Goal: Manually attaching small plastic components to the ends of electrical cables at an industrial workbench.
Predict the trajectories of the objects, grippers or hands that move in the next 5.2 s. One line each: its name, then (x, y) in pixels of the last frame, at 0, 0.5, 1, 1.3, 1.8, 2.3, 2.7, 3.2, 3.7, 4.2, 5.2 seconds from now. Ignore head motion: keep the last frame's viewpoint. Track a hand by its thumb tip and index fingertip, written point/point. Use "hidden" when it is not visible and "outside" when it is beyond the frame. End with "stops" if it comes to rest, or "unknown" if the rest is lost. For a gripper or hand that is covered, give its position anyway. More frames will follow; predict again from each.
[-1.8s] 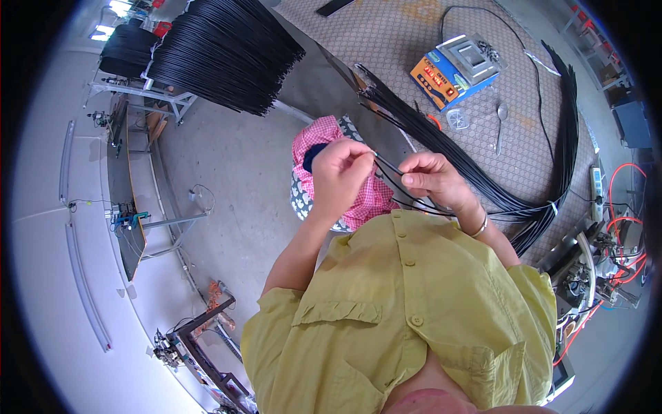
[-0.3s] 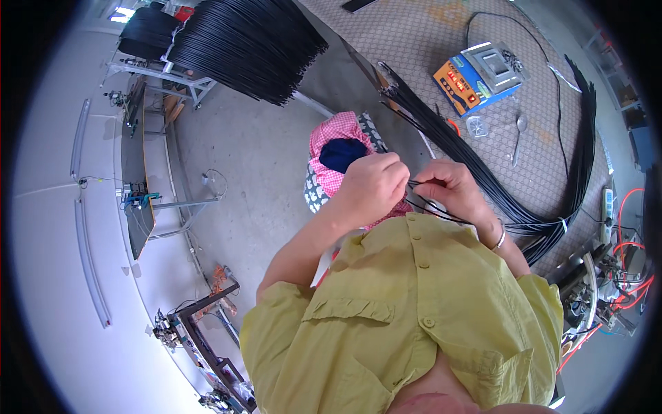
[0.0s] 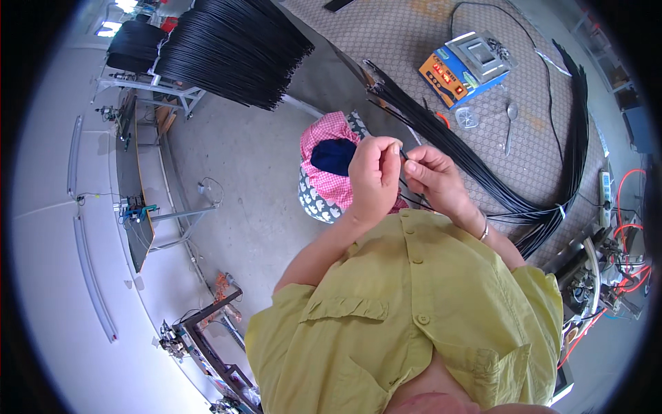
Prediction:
left hand: (395, 147)/(395, 145) (400, 156)/(400, 151) (398, 155)/(399, 153) (396, 156)/(403, 152) (391, 152)/(396, 150) (400, 158)/(401, 151) (395, 159)/(397, 155) (396, 152)/(399, 149) (388, 142)/(393, 147) (388, 148)/(391, 152) (383, 150)/(391, 161)
right hand: (411, 163)/(409, 164) (413, 162)/(409, 164) (414, 164)/(409, 165) (416, 165)/(410, 168) (417, 162)/(410, 159) (409, 167)/(413, 163) (407, 171)/(416, 165) (409, 168)/(416, 163) (408, 165)/(415, 160) (409, 165)/(413, 161) (409, 177)/(410, 172)

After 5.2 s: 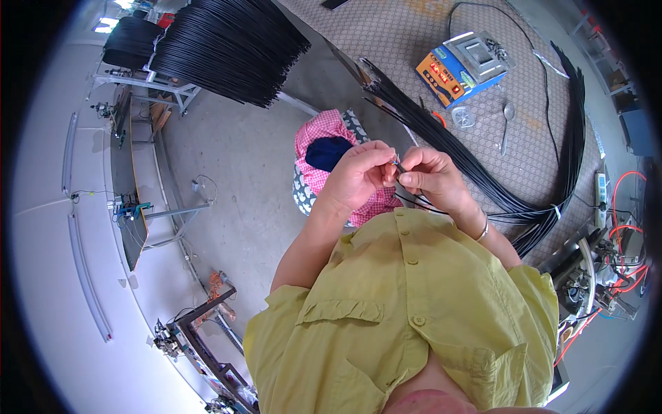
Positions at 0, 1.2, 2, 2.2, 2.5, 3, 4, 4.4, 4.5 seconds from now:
black electrical cable: (400, 168) (403, 163) (401, 162) (402, 161) (397, 144) (426, 130) hidden hidden hidden
black electrical cable: hidden hidden hidden hidden hidden (404, 183) (389, 156) (384, 168) (384, 168)
left hand: (379, 148)/(388, 159) (384, 153)/(392, 152) (390, 157)/(391, 152) (387, 153)/(393, 148) (376, 147)/(380, 142) (368, 172)/(372, 167) (384, 145)/(386, 139) (366, 156)/(375, 156) (361, 157)/(375, 161)
right hand: (405, 176)/(407, 171) (410, 170)/(407, 168) (404, 172)/(407, 168) (402, 170)/(406, 165) (395, 151)/(398, 144) (420, 133)/(422, 124) (389, 166)/(391, 161) (393, 177)/(393, 176) (395, 181)/(394, 178)

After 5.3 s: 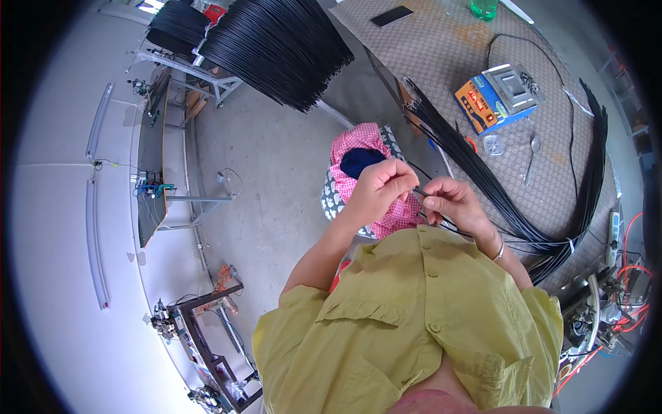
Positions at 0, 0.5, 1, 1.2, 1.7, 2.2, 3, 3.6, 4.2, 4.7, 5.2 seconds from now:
black electrical cable: (421, 193) (427, 186) (422, 195) (421, 191) (429, 180) (427, 188) (425, 188) (425, 186) (426, 179) (427, 180) (426, 188)
left hand: (413, 179)/(413, 181) (415, 178)/(421, 176) (410, 188)/(413, 188) (412, 183)/(410, 182) (421, 173)/(424, 170) (410, 168)/(418, 176) (410, 168)/(417, 177) (409, 171)/(417, 175) (409, 170)/(419, 167) (415, 175)/(419, 170) (414, 180)/(417, 175)
right hand: (428, 200)/(425, 201) (434, 192)/(428, 196) (429, 201)/(424, 208) (428, 200)/(425, 208) (432, 185)/(427, 191) (435, 194)/(427, 199) (433, 194)/(427, 198) (432, 193)/(427, 195) (431, 189)/(431, 191) (429, 190)/(434, 188) (430, 199)/(435, 194)

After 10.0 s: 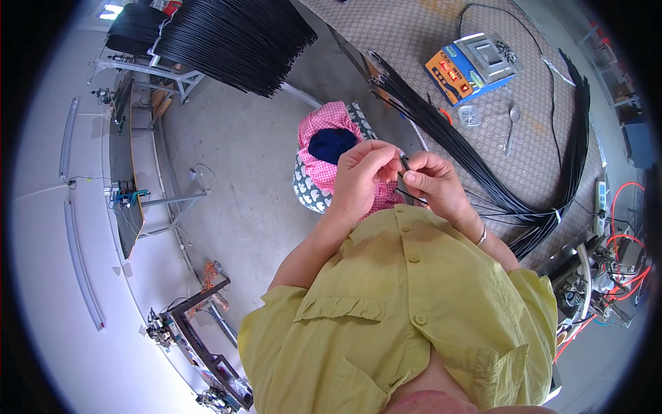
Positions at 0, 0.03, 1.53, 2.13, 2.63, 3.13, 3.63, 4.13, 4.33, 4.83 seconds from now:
black electrical cable: (405, 165) (406, 165) (405, 168) (403, 162) (398, 140) (430, 124) hidden hidden hidden hidden
black electrical cable: hidden hidden hidden hidden hidden (412, 167) (402, 161) (399, 154) (397, 152) (396, 163)
left hand: (385, 149)/(394, 149) (385, 148)/(394, 150) (392, 161)/(395, 156) (390, 153)/(393, 155) (382, 150)/(385, 150) (365, 166)/(368, 162) (376, 146)/(377, 141) (391, 143)/(390, 136) (387, 154)/(387, 142) (388, 155)/(389, 145)
right hand: (408, 174)/(411, 173) (408, 174)/(411, 173) (415, 175)/(415, 179) (408, 169)/(410, 170) (396, 148)/(394, 144) (427, 127)/(428, 120) (427, 146)/(428, 141) (402, 166)/(407, 160) (397, 162)/(405, 158) (397, 173)/(400, 170)

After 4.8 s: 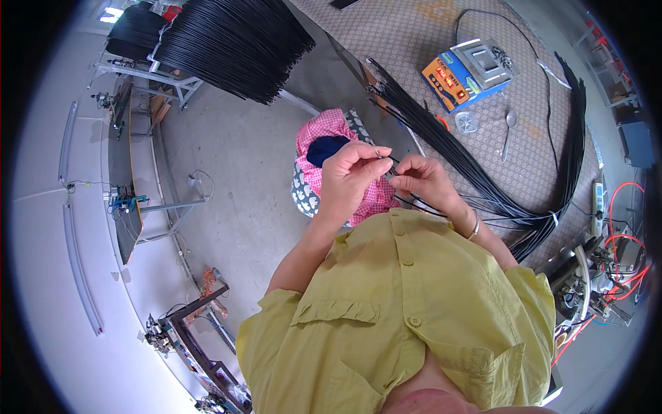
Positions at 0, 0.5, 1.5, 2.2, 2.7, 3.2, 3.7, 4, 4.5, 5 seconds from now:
black electrical cable: (393, 171) (394, 163) (401, 161) (400, 162) (402, 166) (404, 159) (400, 165) (398, 168) (394, 173) (393, 166)
left hand: (385, 163)/(386, 153) (380, 156)/(390, 153) (388, 152)/(395, 149) (390, 159)/(392, 156) (382, 148)/(390, 158) (385, 159)/(389, 154) (385, 161)/(389, 154) (383, 162)/(387, 158) (380, 168)/(381, 166) (381, 157)/(383, 156)
right hand: (394, 180)/(397, 177) (397, 171)/(396, 168) (404, 170)/(405, 169) (402, 171)/(403, 169) (405, 175)/(404, 174) (404, 169)/(402, 166) (400, 176)/(402, 169) (399, 180)/(402, 176) (403, 183)/(401, 183) (399, 175)/(399, 175)

